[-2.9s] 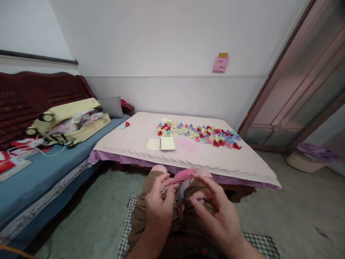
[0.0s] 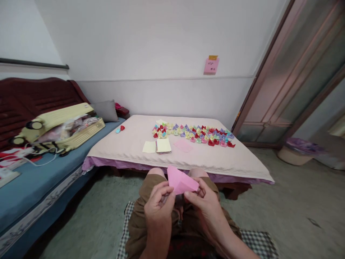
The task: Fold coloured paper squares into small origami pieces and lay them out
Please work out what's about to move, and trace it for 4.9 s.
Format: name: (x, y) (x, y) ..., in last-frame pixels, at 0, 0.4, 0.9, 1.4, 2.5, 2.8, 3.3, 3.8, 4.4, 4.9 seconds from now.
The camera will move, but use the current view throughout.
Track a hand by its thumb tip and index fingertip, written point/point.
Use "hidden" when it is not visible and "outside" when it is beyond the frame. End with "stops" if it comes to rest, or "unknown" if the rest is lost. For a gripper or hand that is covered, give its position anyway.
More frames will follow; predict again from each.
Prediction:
pink origami paper: (180, 181) (178, 186) (175, 186) (175, 186) (178, 192) (178, 191) (181, 192) (184, 194) (183, 193) (182, 192)
left hand: (174, 191)/(173, 189) (181, 194)/(169, 178) (178, 192)/(169, 177) (177, 192)/(170, 180) (171, 187)/(171, 185) (172, 189)/(173, 185) (171, 191)/(168, 176) (172, 194)/(178, 190) (170, 197)/(178, 197) (173, 194)/(175, 195)
right hand: (186, 189)/(188, 180) (184, 191)/(186, 180) (188, 189)/(192, 179) (186, 189)/(192, 182) (185, 189)/(186, 184) (187, 189)/(187, 186) (189, 191)/(189, 189) (190, 192)/(189, 189) (193, 190)/(191, 194) (190, 190)/(188, 194)

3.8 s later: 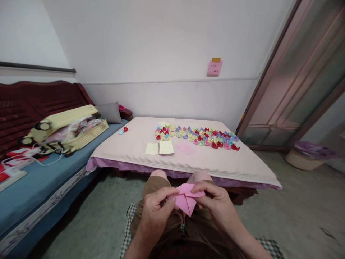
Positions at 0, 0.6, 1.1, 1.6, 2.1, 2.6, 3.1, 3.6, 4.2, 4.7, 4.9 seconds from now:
pink origami paper: (187, 198) (187, 197) (185, 196) (181, 193) (182, 194) (185, 204) (183, 199) (185, 199) (179, 198) (185, 220) (185, 212)
left hand: (175, 197)/(181, 193) (173, 200)/(182, 201) (176, 197)/(178, 198) (174, 196)/(176, 190) (175, 193)/(178, 196) (178, 199)/(173, 201) (181, 200)/(180, 193) (173, 190)/(174, 200) (166, 184)/(169, 190) (180, 195)/(178, 204) (171, 189)/(171, 188)
right hand: (193, 196)/(193, 193) (197, 194)/(194, 198) (194, 194)/(192, 197) (193, 192)/(189, 188) (194, 191)/(192, 197) (191, 196)/(200, 202) (187, 198)/(187, 200) (190, 190)/(192, 196) (191, 193)/(195, 200) (184, 209)/(184, 214) (185, 204)/(186, 206)

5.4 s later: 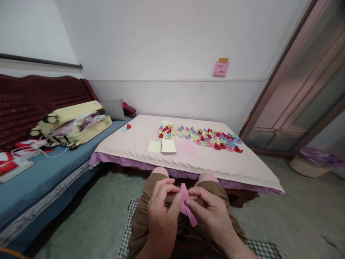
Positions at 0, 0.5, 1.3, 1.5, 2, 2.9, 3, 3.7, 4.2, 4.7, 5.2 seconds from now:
pink origami paper: (186, 204) (186, 204) (185, 201) (185, 201) (184, 203) (186, 219) (186, 219) (185, 217) (186, 213) (191, 215) (191, 218)
left hand: (179, 191)/(180, 193) (180, 191)/(182, 194) (175, 189)/(178, 193) (177, 190)/(180, 194) (179, 190)/(183, 196) (188, 202)/(182, 188) (189, 203)/(183, 194) (182, 193)/(181, 196) (181, 195)/(180, 198) (179, 189)/(178, 190) (185, 193)/(184, 195)
right hand: (186, 200)/(185, 198) (186, 199)/(184, 200) (186, 196)/(184, 198) (186, 196)/(184, 198) (184, 199)/(181, 201) (184, 207)/(185, 206) (184, 207)/(185, 206) (184, 209)/(185, 206) (187, 206)/(185, 194) (193, 210)/(190, 197) (193, 211)/(190, 197)

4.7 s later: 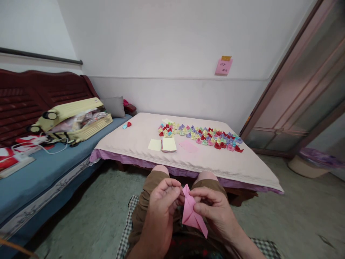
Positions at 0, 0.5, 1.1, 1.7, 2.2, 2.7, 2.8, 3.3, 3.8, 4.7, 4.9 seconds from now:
pink origami paper: (191, 212) (192, 215) (193, 217) (192, 216) (191, 215) (190, 214) (190, 214) (191, 216) (194, 221) (191, 217) (191, 218)
left hand: (181, 187)/(179, 187) (187, 190)/(185, 192) (187, 196)/(185, 200) (188, 193)/(186, 200) (187, 189)/(186, 199) (185, 189)/(181, 191) (186, 188)/(180, 188) (187, 195)/(184, 187) (183, 197)/(184, 202) (186, 197)/(184, 201) (184, 193)/(182, 200)
right hand: (194, 207)/(191, 194) (194, 208)/(191, 195) (195, 211)/(192, 196) (195, 210)/(192, 197) (194, 209)/(192, 195) (193, 207)/(191, 194) (193, 208)/(191, 195) (193, 208)/(190, 196) (196, 213)/(190, 202) (191, 209)/(192, 209) (190, 211)/(190, 211)

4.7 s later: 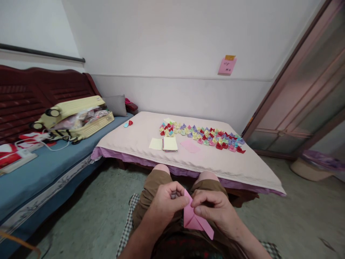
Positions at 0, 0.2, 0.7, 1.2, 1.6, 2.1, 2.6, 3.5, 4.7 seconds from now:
pink origami paper: (194, 217) (193, 219) (191, 213) (184, 209) (184, 194) (186, 196) (187, 198) (188, 197) (186, 193)
left hand: (189, 198)/(186, 201) (187, 193)/(184, 201) (188, 191)/(184, 201) (185, 188)/(179, 196) (178, 177)/(181, 191) (188, 190)/(184, 188) (185, 189)/(183, 195) (182, 190)/(179, 187) (184, 189)/(187, 193)
right hand: (194, 210)/(194, 209) (193, 211)/(193, 211) (191, 203)/(190, 204) (191, 202)/(186, 203) (192, 192)/(189, 196) (188, 191)/(190, 196) (190, 197)/(191, 202) (194, 203)/(187, 206) (193, 205)/(183, 205)

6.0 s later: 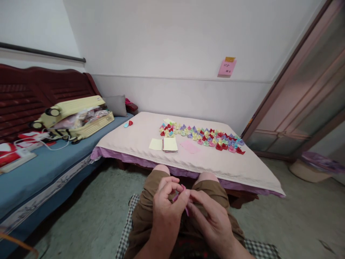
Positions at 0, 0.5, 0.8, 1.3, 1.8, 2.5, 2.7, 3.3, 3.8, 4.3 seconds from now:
pink origami paper: (185, 199) (186, 205) (186, 208) (189, 207) (189, 217) (195, 213) (196, 215) (197, 216) (196, 217) (199, 215)
left hand: (184, 189)/(186, 195) (183, 189)/(187, 194) (185, 188)/(183, 190) (189, 194)/(187, 198) (188, 193)/(186, 202) (191, 197)/(191, 203) (188, 193)/(190, 202) (191, 199)/(194, 202) (186, 189)/(190, 203) (189, 192)/(190, 208)
right hand: (190, 203)/(185, 195) (189, 203)/(184, 191) (189, 205)/(185, 192) (193, 202)/(193, 196) (194, 208)/(200, 211) (199, 209)/(199, 211) (200, 211)/(201, 209) (200, 212)/(200, 208) (199, 213)/(200, 209) (199, 208)/(197, 202)

